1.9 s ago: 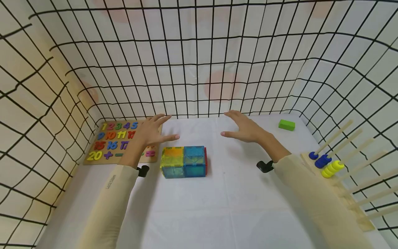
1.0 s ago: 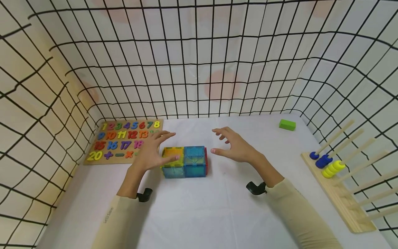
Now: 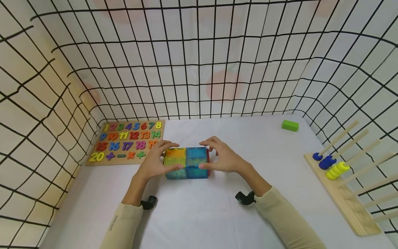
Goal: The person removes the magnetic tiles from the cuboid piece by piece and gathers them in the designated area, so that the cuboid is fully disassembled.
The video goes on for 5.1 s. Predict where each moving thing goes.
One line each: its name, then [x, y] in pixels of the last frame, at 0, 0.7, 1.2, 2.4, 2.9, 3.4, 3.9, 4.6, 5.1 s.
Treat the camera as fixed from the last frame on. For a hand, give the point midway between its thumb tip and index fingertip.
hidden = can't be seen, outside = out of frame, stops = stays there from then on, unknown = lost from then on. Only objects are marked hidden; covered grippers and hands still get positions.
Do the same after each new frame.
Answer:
light blue square magnetic tile: [197, 156] [196, 156] [196, 156] [198, 154] [209, 142] [218, 137] [218, 134] stops
right hand: [202, 155] [198, 157] [198, 158] [201, 154] [211, 143] [219, 138] [220, 135] [221, 133] [222, 138]

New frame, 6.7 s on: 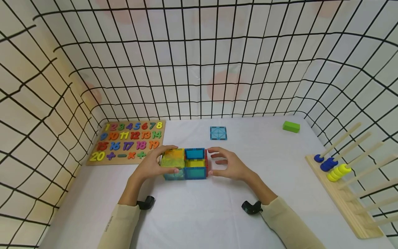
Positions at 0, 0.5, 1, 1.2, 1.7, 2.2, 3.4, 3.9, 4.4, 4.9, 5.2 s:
red square magnetic tile: [206, 163] [207, 163] [208, 164] [209, 163] [216, 159] [227, 144] [239, 134] stops
right hand: [211, 161] [208, 161] [210, 163] [211, 162] [216, 159] [229, 145] [241, 135] [240, 134] [243, 135] [232, 143] [224, 149]

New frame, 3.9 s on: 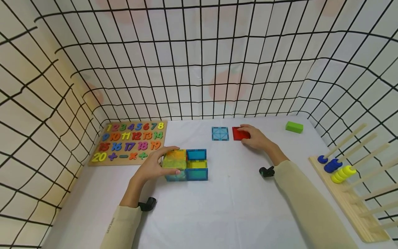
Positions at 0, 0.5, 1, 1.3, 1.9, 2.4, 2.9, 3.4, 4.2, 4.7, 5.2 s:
blue square magnetic tile: [197, 174] [197, 174] [197, 174] [197, 174] [197, 174] [197, 174] [199, 173] [199, 172] [210, 162] [228, 152] [251, 138]
right hand: [242, 134] [245, 136] [234, 143] [226, 149] [213, 160] [208, 166] [205, 169] [205, 167] [217, 155] [235, 148] [259, 133]

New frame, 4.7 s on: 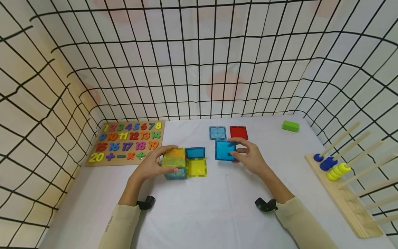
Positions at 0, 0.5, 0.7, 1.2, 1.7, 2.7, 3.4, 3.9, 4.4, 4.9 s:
blue square magnetic tile: [226, 151] [248, 137] [253, 136] [262, 132] stops
right hand: [232, 147] [256, 132] [260, 130] [270, 126] [269, 128] [265, 128] [237, 137] [220, 144] [212, 150] [207, 152]

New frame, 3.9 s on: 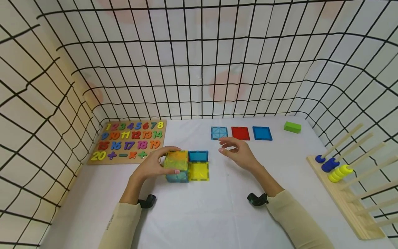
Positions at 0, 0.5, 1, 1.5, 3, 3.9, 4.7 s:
blue square magnetic tile: [198, 156] [198, 156] [198, 156] [198, 157] [204, 149] [221, 150] [221, 153]
right hand: [222, 144] [214, 150] [209, 152] [207, 153] [212, 145] [227, 143] [226, 152]

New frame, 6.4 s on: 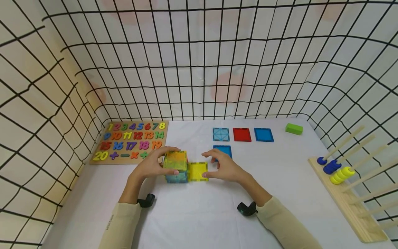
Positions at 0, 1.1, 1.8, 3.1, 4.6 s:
yellow square magnetic tile: [198, 172] [198, 172] [198, 172] [220, 162] [247, 152]
right hand: [205, 165] [198, 171] [199, 172] [219, 164] [247, 153]

